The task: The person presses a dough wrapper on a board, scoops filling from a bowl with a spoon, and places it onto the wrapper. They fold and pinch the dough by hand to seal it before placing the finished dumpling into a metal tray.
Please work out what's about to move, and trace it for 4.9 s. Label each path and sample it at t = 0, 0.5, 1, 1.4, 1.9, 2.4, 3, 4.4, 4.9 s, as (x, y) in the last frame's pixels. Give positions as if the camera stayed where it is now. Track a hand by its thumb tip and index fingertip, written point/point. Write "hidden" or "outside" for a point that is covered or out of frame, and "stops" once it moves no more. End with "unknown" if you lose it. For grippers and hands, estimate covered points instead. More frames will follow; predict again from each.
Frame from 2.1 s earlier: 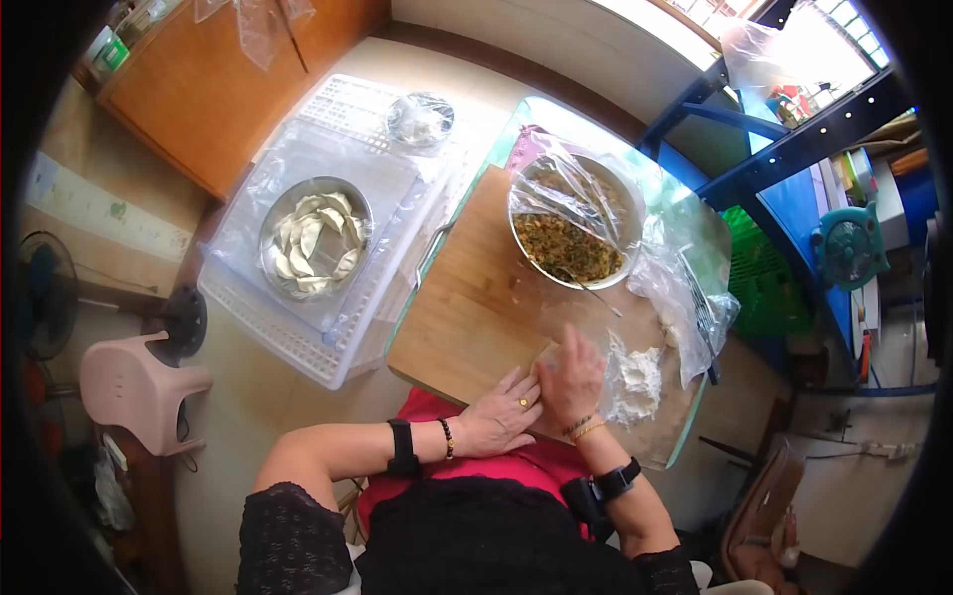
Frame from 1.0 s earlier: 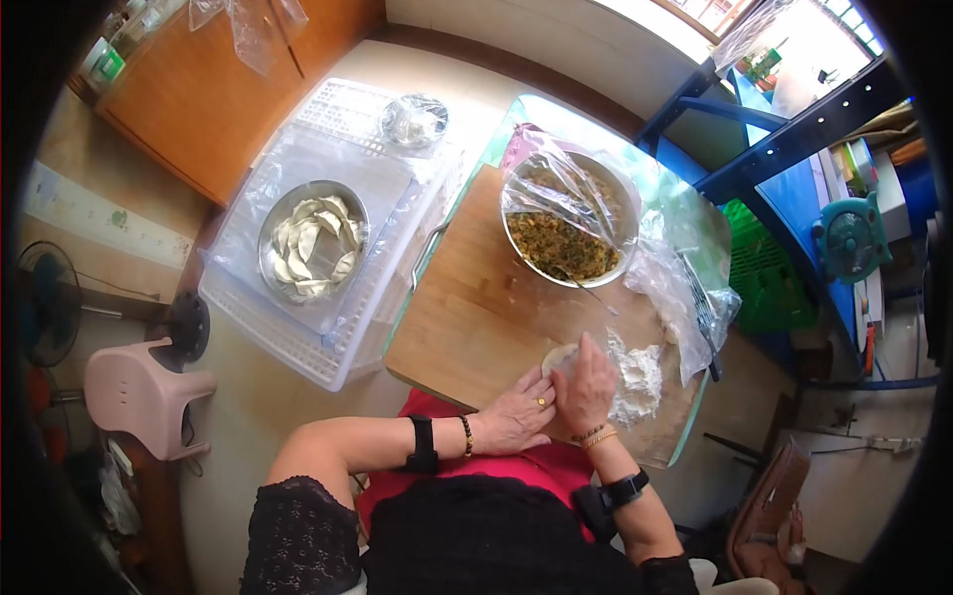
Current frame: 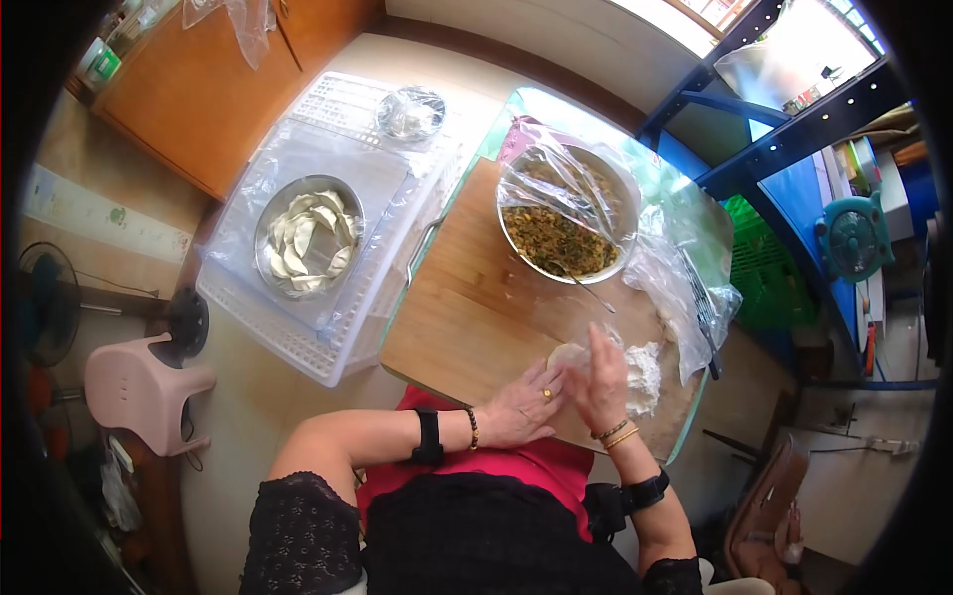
round dough wrapper: (567, 361) (561, 359) (554, 357) (553, 355) (563, 364) (553, 362) (548, 352) (539, 352) (552, 358)
small clear glass: (581, 361) (582, 352) (572, 353) (601, 335) (596, 345) (583, 333) (599, 325) hidden (589, 338)
left hand: (551, 432)/(567, 388) (552, 435)/(562, 392) (546, 431)/(554, 391) (546, 415)/(554, 368) (550, 441)/(562, 398) (538, 436)/(551, 393) (537, 416)/(544, 367) (533, 438)/(544, 394) (539, 432)/(550, 387)
right hand: (575, 365)/(602, 322) (570, 358)/(606, 319) (561, 355)/(594, 314) (591, 326)/(627, 294) (576, 344)/(615, 308) (565, 338)/(598, 302) (584, 320)/(620, 295) (538, 364)/(563, 321) (580, 346)/(612, 305)

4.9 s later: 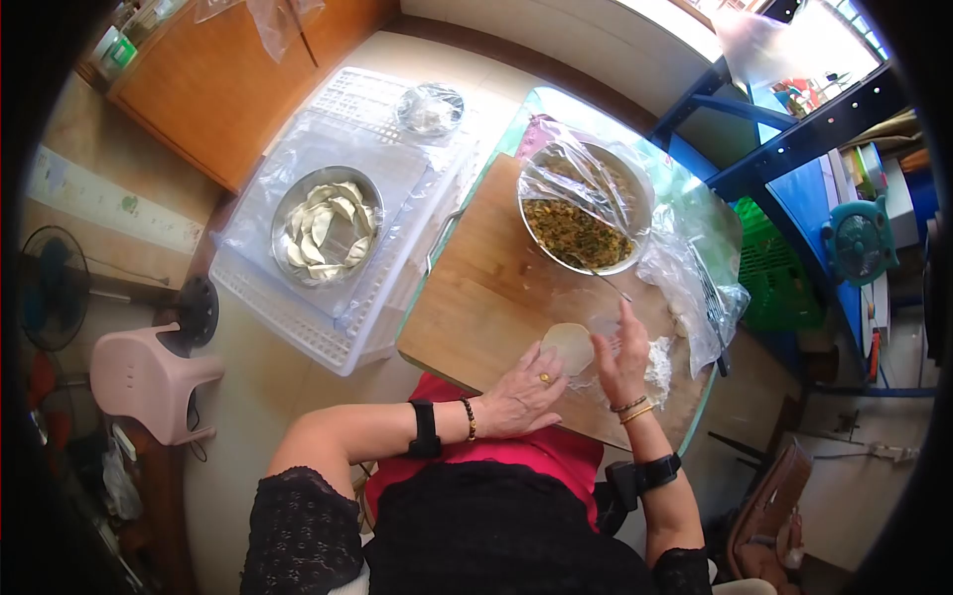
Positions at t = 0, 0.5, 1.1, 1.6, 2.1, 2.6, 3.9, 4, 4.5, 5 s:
small clear glass: (605, 329) (620, 326) (613, 332) (603, 330) (623, 324) (615, 313) (602, 320) (574, 347) (566, 341) (607, 343)
left hand: (554, 421)/(565, 377) (565, 401)/(569, 356) (566, 419)/(575, 376) (564, 418)/(571, 370) (564, 402)/(570, 356) (565, 423)/(575, 382) (562, 425)/(572, 384) (557, 427)/(567, 387) (550, 423)/(561, 381) (563, 416)/(577, 374)
right hand: (595, 336)/(627, 297) (603, 320)/(638, 286) (597, 339)/(630, 303) (587, 334)/(620, 296) (615, 330)/(650, 299) (598, 325)/(633, 291) (593, 332)/(622, 294) (570, 350)/(592, 307) (553, 353)/(575, 310) (596, 346)/(628, 305)

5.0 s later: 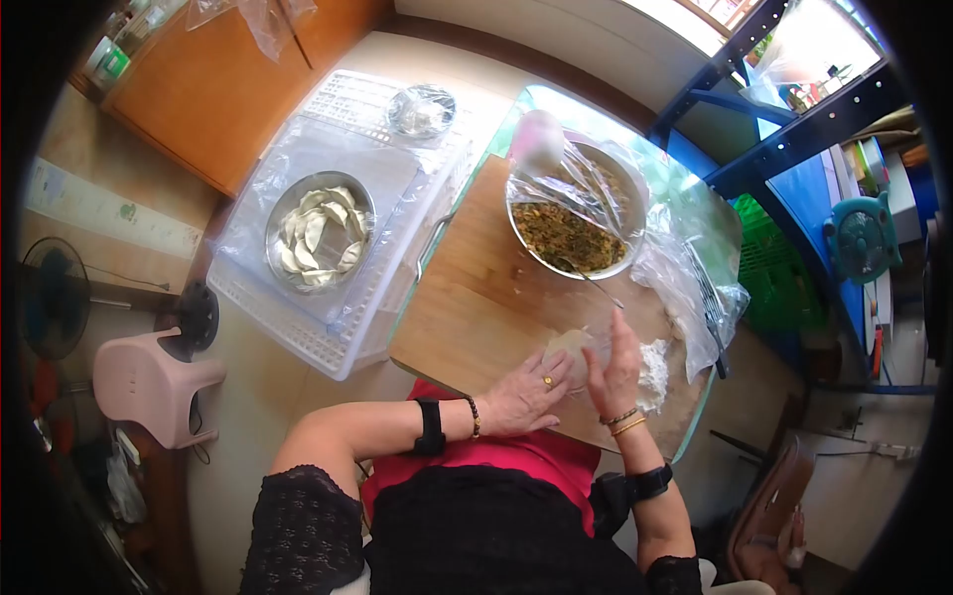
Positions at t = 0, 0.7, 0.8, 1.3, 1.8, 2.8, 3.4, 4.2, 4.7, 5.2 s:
round dough wrapper: (569, 354) (550, 350) (560, 352) (572, 355) (563, 349) (549, 334) (567, 346) (557, 336) (567, 351) (558, 345)
small clear glass: (600, 348) (582, 334) (603, 314) (582, 358) (576, 352) (570, 338) (582, 352) (615, 325) (603, 331) (598, 326)
left hand: (556, 421)/(570, 379) (545, 424)/(557, 382) (544, 420)/(555, 376) (557, 436)/(569, 396) (551, 423)/(562, 381) (541, 408)/(550, 365) (554, 432)/(568, 392) (556, 400)/(560, 357) (560, 424)/(572, 387) (552, 415)/(562, 373)
right hand: (588, 351)/(621, 309) (561, 337)/(592, 300) (585, 314)/(624, 284) (567, 367)/(598, 327) (570, 357)/(604, 319) (559, 339)/(591, 306) (567, 368)/(598, 329) (599, 321)/(639, 294) (583, 337)/(622, 306) (578, 332)/(614, 296)

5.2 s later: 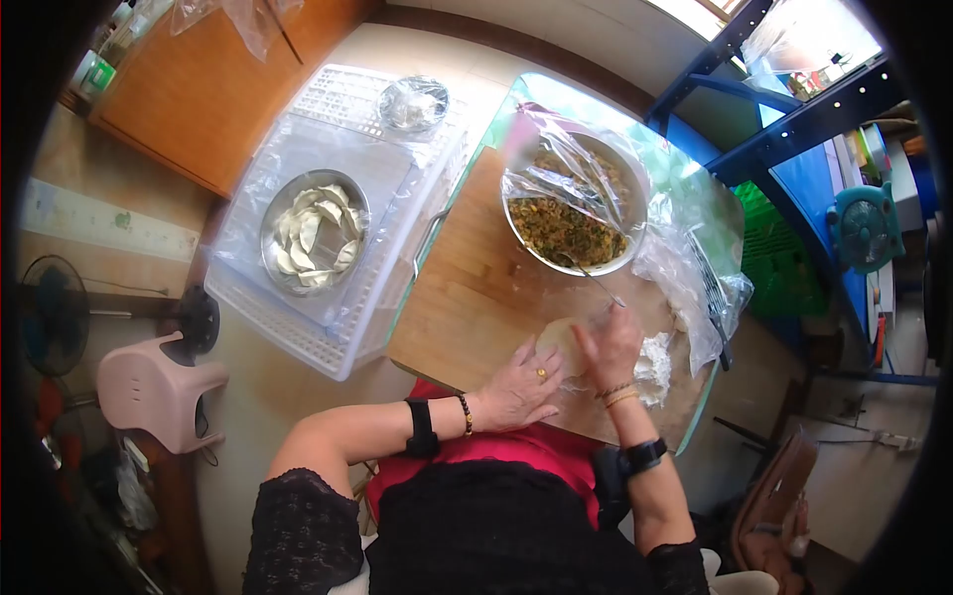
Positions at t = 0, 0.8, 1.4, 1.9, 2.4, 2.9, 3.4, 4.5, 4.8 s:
round dough wrapper: (558, 342) (570, 345) (553, 343) (570, 345) (583, 355) (564, 351) (568, 350) stops
small clear glass: (599, 321) (627, 323) (590, 326) (630, 325) (623, 325) (599, 326) (632, 311) (645, 312) (645, 312)
left hand: (554, 413)/(563, 370) (565, 419)/(572, 377) (555, 414)/(561, 370) (561, 394)/(566, 351) (571, 428)/(588, 388) (554, 426)/(567, 388) (530, 361)/(534, 341) (528, 356)/(533, 365) (528, 351)/(534, 364)
right hand: (578, 328)/(615, 291) (609, 323)/(647, 290) (579, 326)/(615, 286) (612, 325)/(651, 292) (602, 323)/(643, 287) (583, 325)/(624, 289) (626, 328)/(642, 296) (553, 384)/(555, 383) (559, 377)/(561, 379)

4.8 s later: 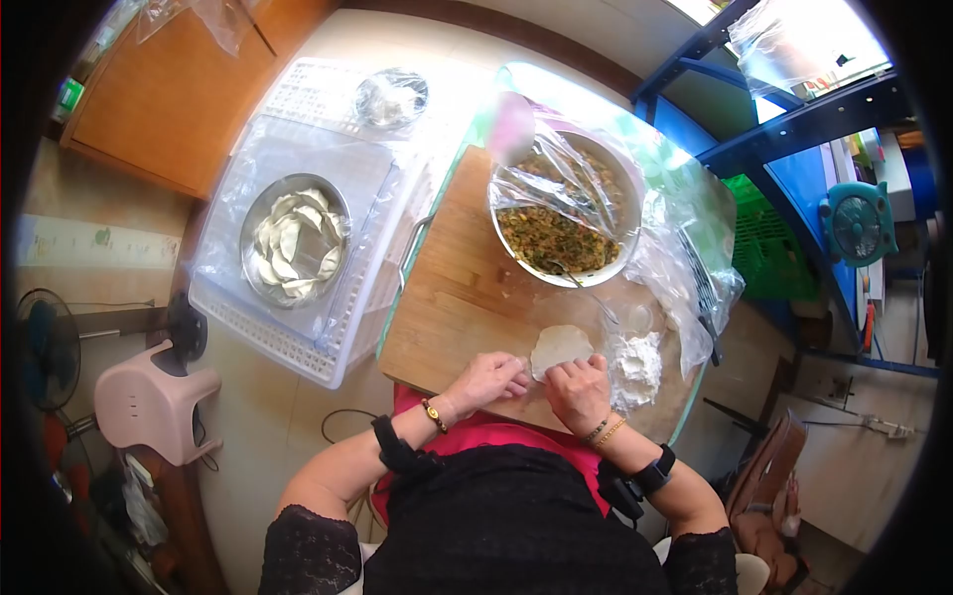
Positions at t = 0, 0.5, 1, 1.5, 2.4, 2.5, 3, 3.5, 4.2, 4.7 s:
round dough wrapper: (561, 350) (562, 347) (567, 350) (596, 345) (519, 353) (520, 361) (525, 370) (524, 365) (524, 350) (513, 336)
metal spoon: (584, 289) (584, 289) (584, 289) (584, 289) (580, 288) (576, 284) (626, 275) (599, 265) (610, 264) (590, 274)
left hand: (520, 359)/(526, 370) (522, 357)/(528, 372) (536, 347)/(540, 366) (546, 337)/(552, 362) (520, 323)/(548, 330) (521, 334)/(549, 338) (526, 344)/(555, 351) (526, 347)/(550, 345) (525, 330)/(550, 330) (506, 304)/(539, 309)
right hand: (552, 384)/(554, 386) (554, 380)/(557, 380) (581, 354)/(584, 349) (613, 354)/(612, 344) (581, 309)/(588, 287) (584, 297)/(585, 283) (634, 303)/(635, 293) (602, 275)/(603, 270) (620, 269)/(621, 267) (602, 265)/(593, 269)

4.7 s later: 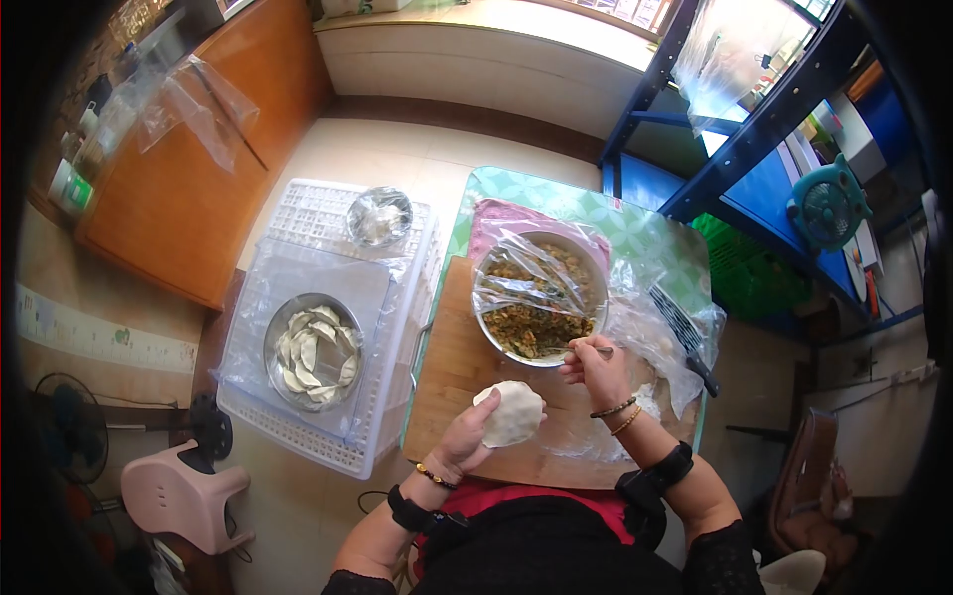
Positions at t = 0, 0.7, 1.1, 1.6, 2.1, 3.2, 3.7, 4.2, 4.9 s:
round dough wrapper: (509, 414) (474, 377) (472, 368) (489, 350) (520, 364) (522, 372) (508, 378) (479, 393) (481, 385)
metal spoon: (570, 350) (563, 358) (562, 356) (583, 352) (557, 378) (565, 386) (569, 370) (556, 355) (564, 348)
left hand: (498, 390)/(528, 388) (462, 359)/(486, 347) (453, 346)/(480, 334) (472, 328)/(495, 318) (483, 326)/(531, 327) (483, 331)/(540, 340) (468, 337)/(527, 347) (437, 354)/(496, 359) (440, 347)/(496, 352)
right hand: (576, 341)/(570, 345) (584, 357)/(575, 357) (589, 358)/(581, 357) (614, 355)/(602, 354) (579, 404)/(581, 392) (593, 417)/(588, 406) (595, 399)/(596, 388) (573, 368)/(573, 361) (582, 340)/(572, 344)

